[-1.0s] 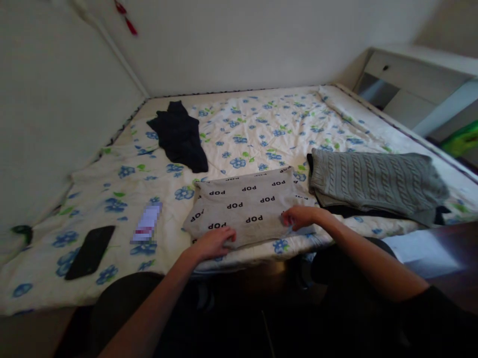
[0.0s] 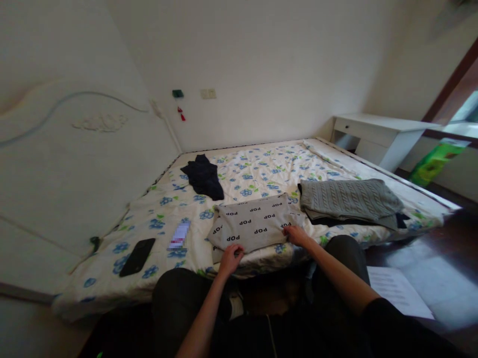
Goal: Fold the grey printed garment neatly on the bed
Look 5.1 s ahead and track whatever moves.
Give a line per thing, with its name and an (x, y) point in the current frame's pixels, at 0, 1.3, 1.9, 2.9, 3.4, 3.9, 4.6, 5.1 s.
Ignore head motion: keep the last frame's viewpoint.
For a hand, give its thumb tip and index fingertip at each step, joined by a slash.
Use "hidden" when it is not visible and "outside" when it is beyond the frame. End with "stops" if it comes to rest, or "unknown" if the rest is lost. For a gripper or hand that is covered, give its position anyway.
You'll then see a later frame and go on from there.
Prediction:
left hand: (242, 253)/(243, 251) (216, 237)/(215, 239) (219, 239)/(213, 240) (211, 239)/(212, 233) (213, 242)/(211, 230) (211, 242)/(212, 232) (205, 231)/(207, 229) (214, 232)/(214, 236)
right hand: (292, 237)/(285, 235) (292, 218)/(297, 221) (293, 215)/(296, 213) unknown

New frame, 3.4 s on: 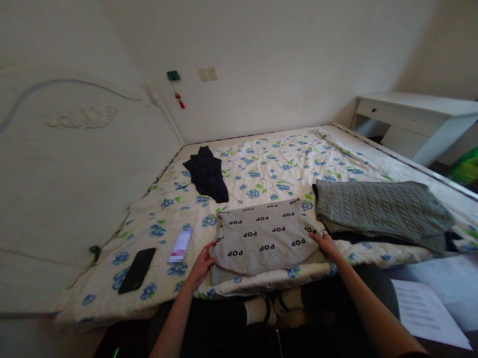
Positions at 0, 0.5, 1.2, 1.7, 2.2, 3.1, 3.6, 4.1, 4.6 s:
left hand: (217, 260)/(214, 242) (215, 258)/(216, 243) (207, 243)/(211, 240) (218, 244)/(218, 248) (238, 239)/(237, 229) (213, 248)/(214, 244) (224, 231)/(222, 235) (225, 217)/(221, 218) (241, 220)/(236, 212)
right hand: (311, 234)/(311, 235) (310, 233)/(311, 235) (312, 231)/(314, 236) (312, 231)/(313, 237) (302, 219)/(306, 215) (295, 204)/(299, 203) (307, 221)/(312, 228) (307, 222)/(310, 224) (306, 222)/(309, 211)

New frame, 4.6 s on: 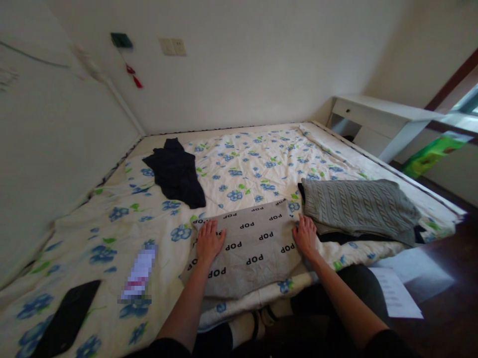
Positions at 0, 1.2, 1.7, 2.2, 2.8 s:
right hand: (295, 227)/(297, 215) (275, 212)/(278, 204) (257, 214)/(258, 203) (239, 222)/(241, 213) (276, 211)/(280, 204)

